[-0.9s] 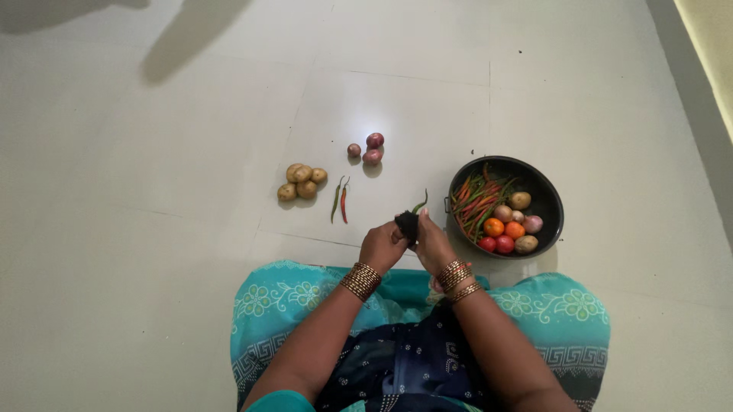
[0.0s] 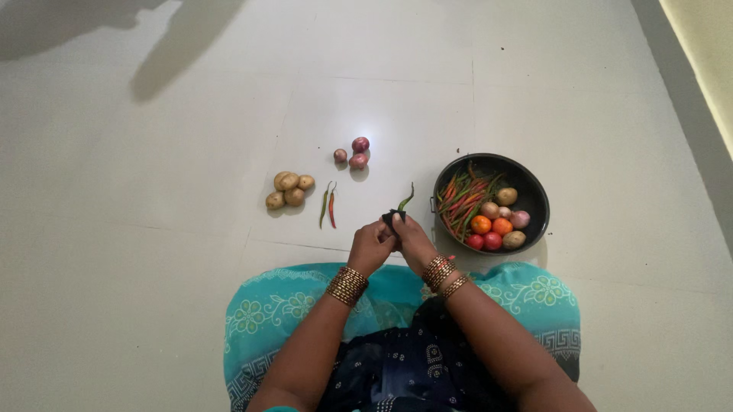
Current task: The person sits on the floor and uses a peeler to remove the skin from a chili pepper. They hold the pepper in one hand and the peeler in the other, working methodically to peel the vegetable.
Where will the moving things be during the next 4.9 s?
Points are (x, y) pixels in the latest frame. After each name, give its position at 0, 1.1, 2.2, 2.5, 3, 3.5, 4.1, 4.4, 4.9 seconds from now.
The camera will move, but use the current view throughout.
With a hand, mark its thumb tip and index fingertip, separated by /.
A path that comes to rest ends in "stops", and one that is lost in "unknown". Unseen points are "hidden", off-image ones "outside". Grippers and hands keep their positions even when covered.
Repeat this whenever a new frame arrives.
green chili pepper: (400, 209) (406, 214) (416, 221) (412, 216) (400, 213) (408, 212) (404, 226) (398, 231) (400, 225)
small black cloth: (394, 221) (401, 217) (412, 220) (410, 216) (395, 222) (412, 211) (409, 226) (402, 229) (404, 223)
left hand: (395, 237)/(389, 240) (399, 233)/(399, 244) (409, 290)/(395, 282) (407, 254)/(400, 250) (397, 238)/(394, 247) (409, 263)/(404, 261) (478, 277)/(468, 266) stops
right hand: (395, 215)/(382, 224) (408, 203)/(391, 212) (417, 205)/(406, 210) (414, 204)/(405, 207) (399, 212)/(389, 219) (416, 197)/(407, 203) (414, 210)/(405, 218) (407, 214)/(396, 221) (409, 208)/(399, 215)

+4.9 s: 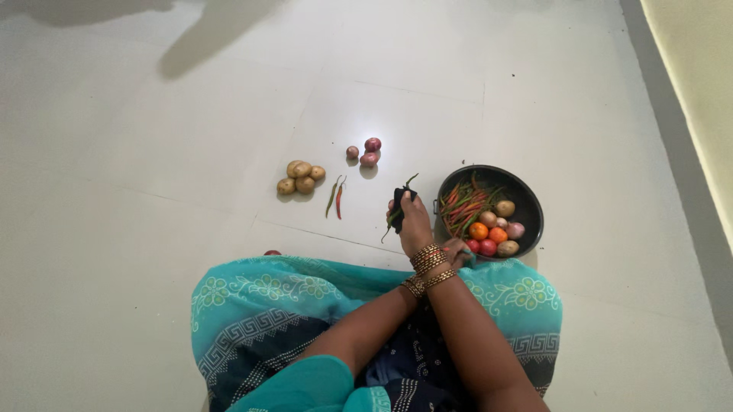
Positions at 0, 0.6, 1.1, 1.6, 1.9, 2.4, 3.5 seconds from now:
green chili pepper: (397, 207) (399, 206) (408, 203) (407, 201) (408, 204) (411, 204) (393, 226)
small black cloth: (401, 206) (402, 204) (412, 202) (411, 198) (411, 203) (415, 204) (394, 225)
left hand: (464, 266)/(458, 255) (431, 282)/(429, 272) (459, 274)/(458, 263) (462, 273)/(462, 261) (458, 270)/(459, 258) (390, 315)/(411, 291) (383, 240)/(375, 240)
right hand: (407, 192)/(397, 198) (409, 189)/(398, 196) (420, 188)/(409, 195) (419, 186)/(407, 193) (418, 190)/(408, 195) (421, 191)/(410, 195) (400, 215)/(391, 213)

